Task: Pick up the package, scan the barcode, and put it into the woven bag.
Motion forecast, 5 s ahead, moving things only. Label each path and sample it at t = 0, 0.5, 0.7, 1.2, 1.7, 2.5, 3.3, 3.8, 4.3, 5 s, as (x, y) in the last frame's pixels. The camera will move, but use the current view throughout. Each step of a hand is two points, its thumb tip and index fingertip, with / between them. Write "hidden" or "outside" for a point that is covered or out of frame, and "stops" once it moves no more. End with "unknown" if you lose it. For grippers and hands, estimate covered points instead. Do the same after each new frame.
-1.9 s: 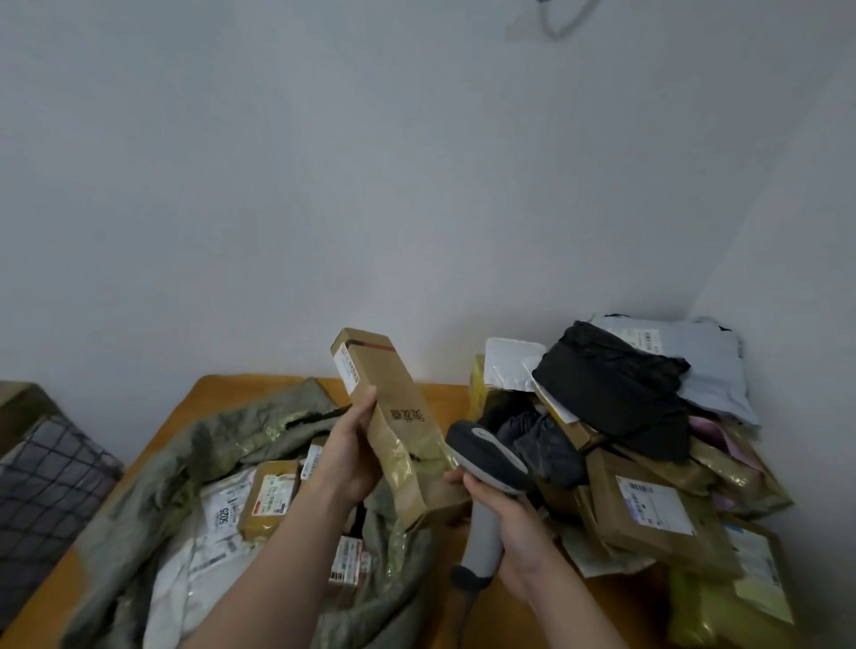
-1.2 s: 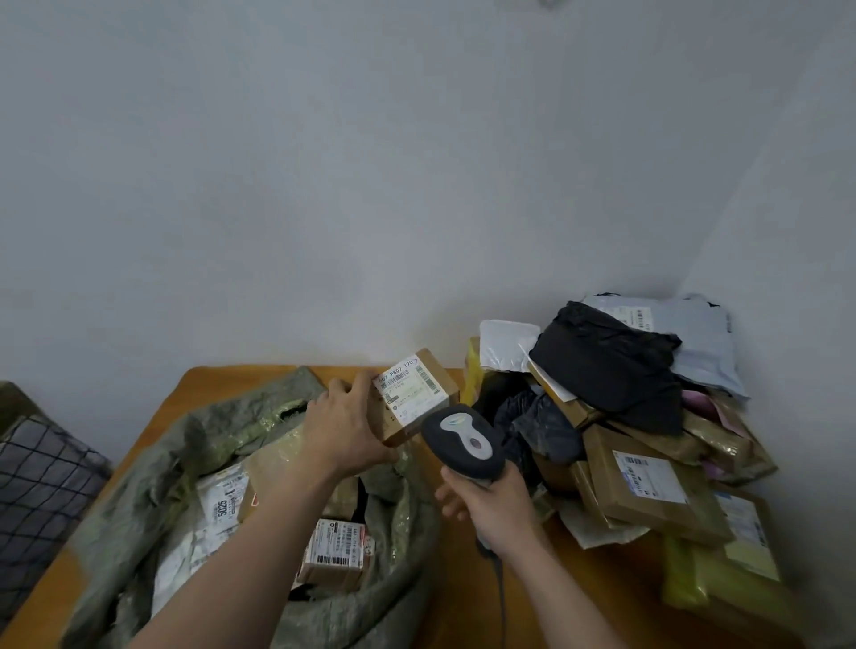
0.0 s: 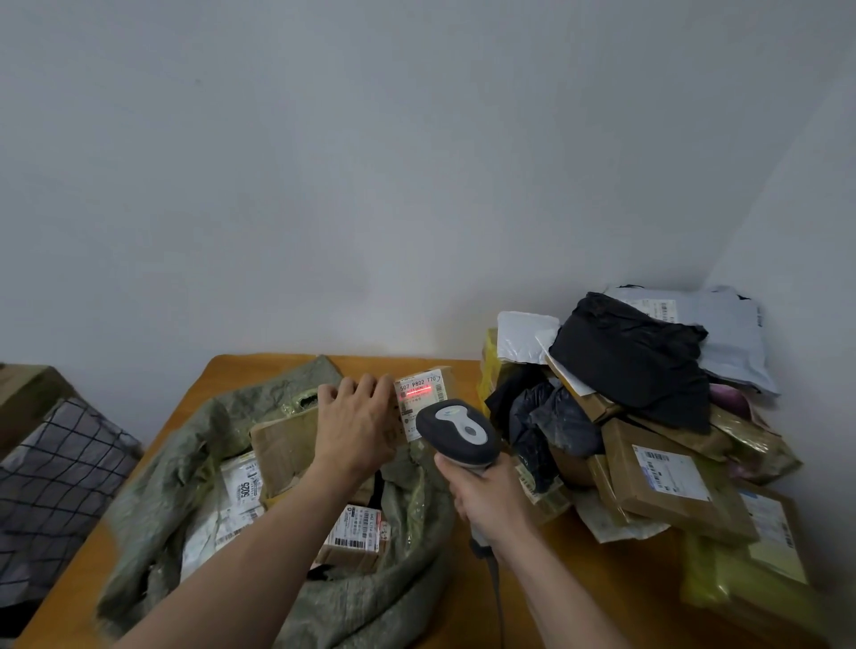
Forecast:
handheld barcode scanner: (461, 447) (388, 481) (337, 508) (302, 495) (367, 460) (653, 449) (690, 452) (603, 429) (530, 432) (510, 435)
long narrow cardboard box: (348, 428) (286, 523) (261, 529) (217, 525) (241, 510) (244, 493) stops
black plastic mailer: (631, 359) (631, 359) (631, 359) (631, 359) (631, 359) (631, 359) (638, 338) (521, 356) (454, 427) (419, 424)
left hand: (390, 456)/(383, 390) (331, 478)/(274, 445) (290, 468)/(241, 460) (253, 477)/(228, 467) (261, 462)/(246, 453) (608, 412)/(605, 391) (634, 324)/(637, 316) (510, 362)/(523, 326) (463, 432)/(473, 369) (413, 383)/(439, 345)
right hand: (435, 458)/(447, 486) (361, 493)/(363, 487) (302, 520)/(313, 501) (273, 502)/(288, 488) (339, 461)/(359, 451) (626, 433)/(627, 432) (664, 437)/(665, 431) (576, 418)/(583, 408) (505, 430)/(509, 408) (482, 433)/(480, 418)

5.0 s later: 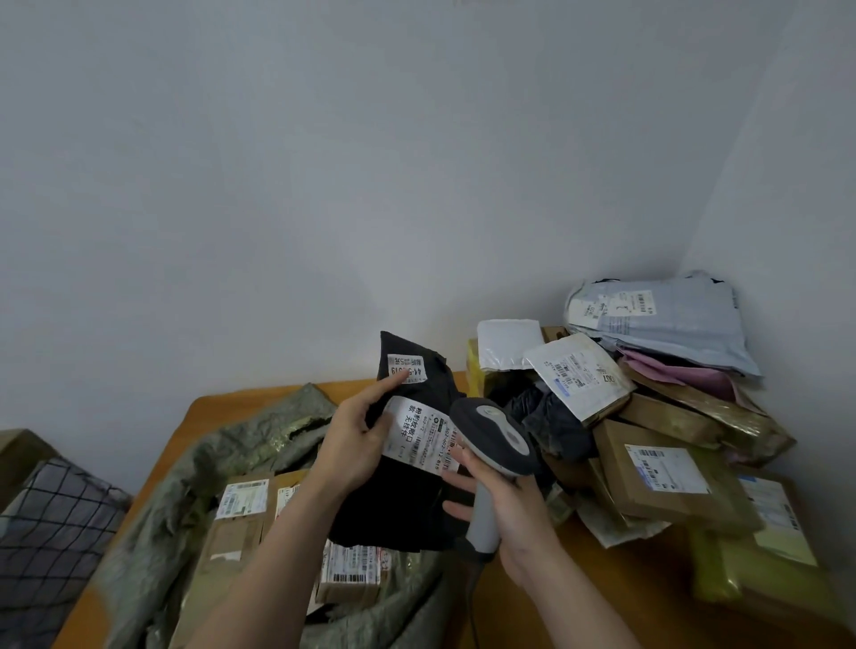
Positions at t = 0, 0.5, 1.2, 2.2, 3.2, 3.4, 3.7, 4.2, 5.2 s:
handheld barcode scanner: (491, 455) (468, 456) (454, 459) (484, 458) (465, 460) (460, 464) (458, 465) (459, 468) (381, 502)
black plastic mailer: (405, 448) (397, 454) (391, 451) (424, 440) (406, 408) (397, 405) (395, 403) (387, 399) (298, 469)
left hand: (387, 411)/(409, 369) (396, 425)/(396, 371) (397, 423)/(393, 366) (383, 431)/(362, 413) (392, 443)/(397, 391) (391, 443)/(377, 380) (386, 446)/(372, 383) (371, 442)/(359, 383) (272, 483)/(251, 459)
right hand: (460, 458)/(460, 439) (439, 464)/(451, 493) (424, 473)/(434, 493) (452, 466)/(453, 444) (435, 469)/(450, 503) (428, 475)/(436, 498) (426, 473)/(440, 497) (427, 477)/(428, 494) (344, 511)/(363, 485)

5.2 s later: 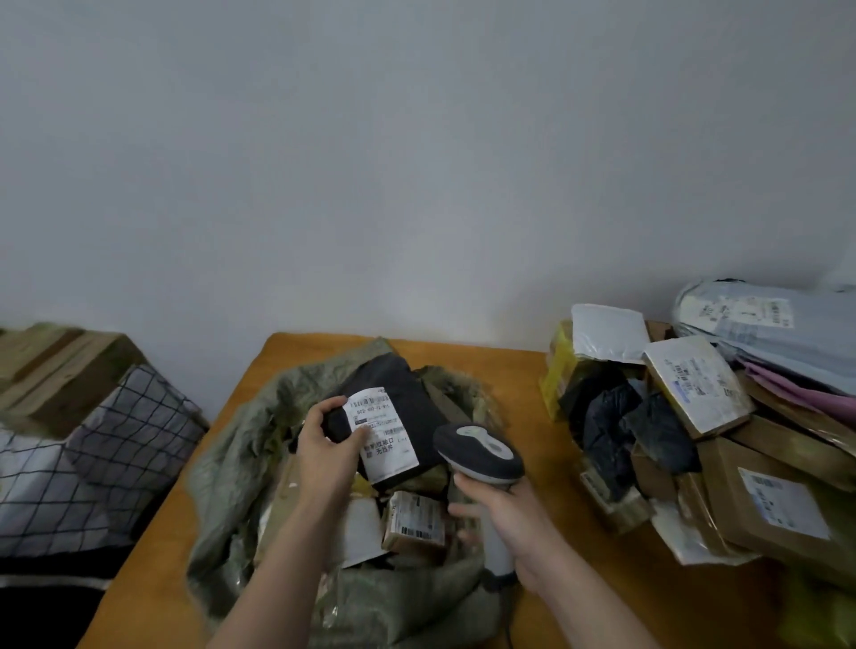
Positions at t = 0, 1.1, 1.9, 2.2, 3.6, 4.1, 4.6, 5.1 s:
handheld barcode scanner: (481, 474) (418, 453) (661, 456) (756, 486) (648, 462) (618, 456) (580, 457) (572, 458)
black plastic mailer: (385, 422) (355, 478) (335, 453) stops
white labeled padded envelope: (698, 384) (698, 384) (698, 384) (694, 378) (567, 402) (546, 407) (501, 357) (492, 358)
left hand: (364, 431)/(348, 403) (345, 497)/(358, 429) (611, 400)/(588, 374) (724, 409)/(710, 382) (552, 412)/(562, 393) (512, 433)/(533, 400) (480, 399)/(503, 359) (474, 401)/(493, 363)
right hand: (445, 474)/(461, 452) (394, 452)/(409, 437) (628, 436)/(649, 430) (726, 463)/(744, 461) (618, 456)/(635, 436) (575, 449)/(601, 436) (544, 463)/(540, 481) (535, 464)/(555, 496)

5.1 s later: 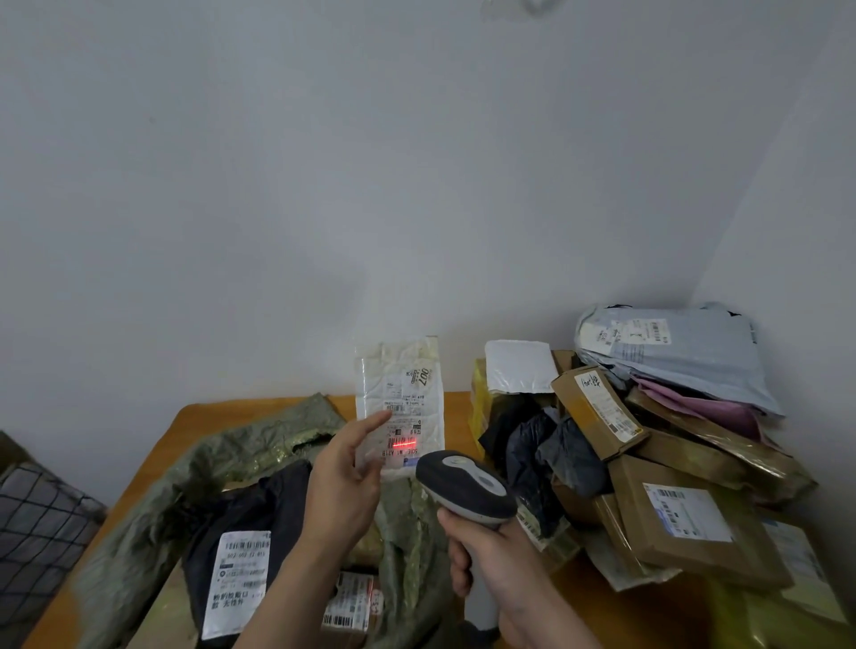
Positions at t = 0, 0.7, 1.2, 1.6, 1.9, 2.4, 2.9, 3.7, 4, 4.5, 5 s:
handheld barcode scanner: (468, 503) (395, 531) (373, 534) (501, 488) (608, 475) (693, 499) (673, 488) (566, 508) (539, 530) (484, 551) (462, 548)
white labeled padded envelope: (401, 407) (278, 492) (240, 573) (241, 556) stops
small cardboard box with handwritten label: (599, 411) (599, 411) (599, 411) (599, 411) (599, 411) (592, 409) (558, 409) (460, 488) (450, 494) (416, 491) (396, 489)
left hand: (377, 455)/(389, 413) (253, 528)/(251, 495) (282, 567)/(280, 535) (442, 457)/(429, 434) (550, 429)/(540, 401) (629, 446)/(610, 416) (569, 424)/(537, 381) (453, 497)/(419, 431) (447, 509)/(398, 431) (401, 508)/(360, 433) (381, 503)/(337, 431)
right hand: (432, 516)/(452, 548) (359, 541)/(364, 522) (340, 541)/(356, 520) (470, 481)/(484, 471) (576, 462)/(591, 450) (666, 481)/(673, 475) (641, 475)/(658, 462) (533, 503)/(538, 481) (506, 529)/(514, 506) (450, 564)/(456, 592) (425, 563)/(445, 596)

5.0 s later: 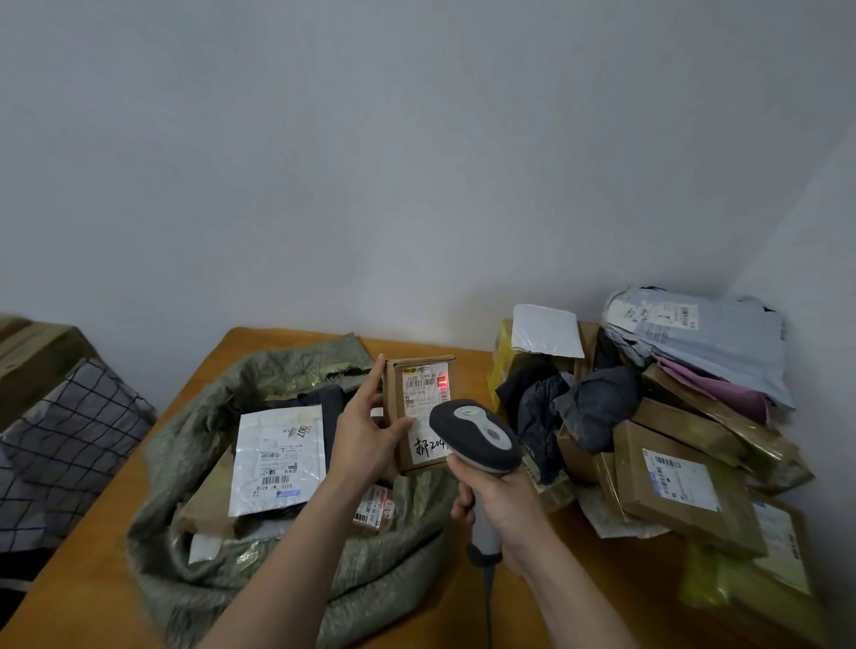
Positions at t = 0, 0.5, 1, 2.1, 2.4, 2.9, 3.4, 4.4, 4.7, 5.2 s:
handheld barcode scanner: (477, 455) (488, 444) (484, 442) (410, 452) (421, 477) (430, 483) (477, 466) (724, 535) (753, 555) (722, 549)
small cardboard box with handwritten label: (421, 412) (428, 391) (433, 394) (303, 430) (344, 470) (348, 488) (388, 479) (397, 489) stops
flat wide cardboard box: (686, 487) (686, 487) (686, 487) (686, 487) (686, 487) (686, 487) (686, 487) (686, 487) (678, 489) (655, 481)
left hand: (410, 417)/(380, 352) (399, 403)/(375, 416) (409, 422)/(387, 435) (301, 456)/(292, 474) (309, 486)/(285, 498) (320, 500)/(294, 503) (378, 501)/(354, 512) (642, 470)/(622, 470) (658, 497)/(616, 479) (635, 466)/(612, 466)
right hand: (444, 461)/(458, 488) (455, 444)/(454, 438) (454, 444)/(450, 450) (384, 450)/(384, 461) (391, 472)/(412, 466) (402, 462)/(432, 477) (449, 456)/(472, 452) (685, 516)/(719, 515) (725, 532)/(750, 526) (696, 531)/(695, 524)

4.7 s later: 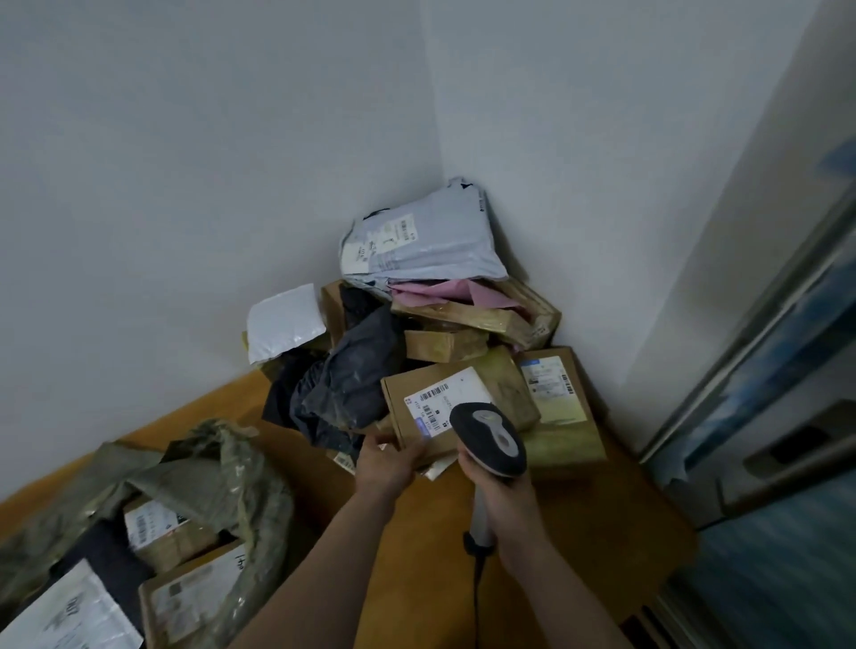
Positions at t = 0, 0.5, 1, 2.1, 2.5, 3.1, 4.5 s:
handheld barcode scanner: (487, 456) (470, 463) (336, 498) (220, 556) (186, 576) (178, 589) (239, 554)
flat wide cardboard box: (457, 403) (422, 419) (261, 498) (201, 533) (181, 543) (172, 548) (150, 572)
left hand: (425, 436)/(396, 436) (380, 431)/(369, 438) (185, 461)/(208, 493) (158, 565)/(131, 529) (121, 558)/(99, 521) (113, 566)/(85, 528) (61, 555)/(24, 603)
right hand: (456, 454)/(481, 428) (435, 469)/(451, 448) (300, 519)/(316, 484) (179, 587)/(193, 548) (161, 598)/(168, 640) (155, 612)/outside (213, 579)/(207, 608)

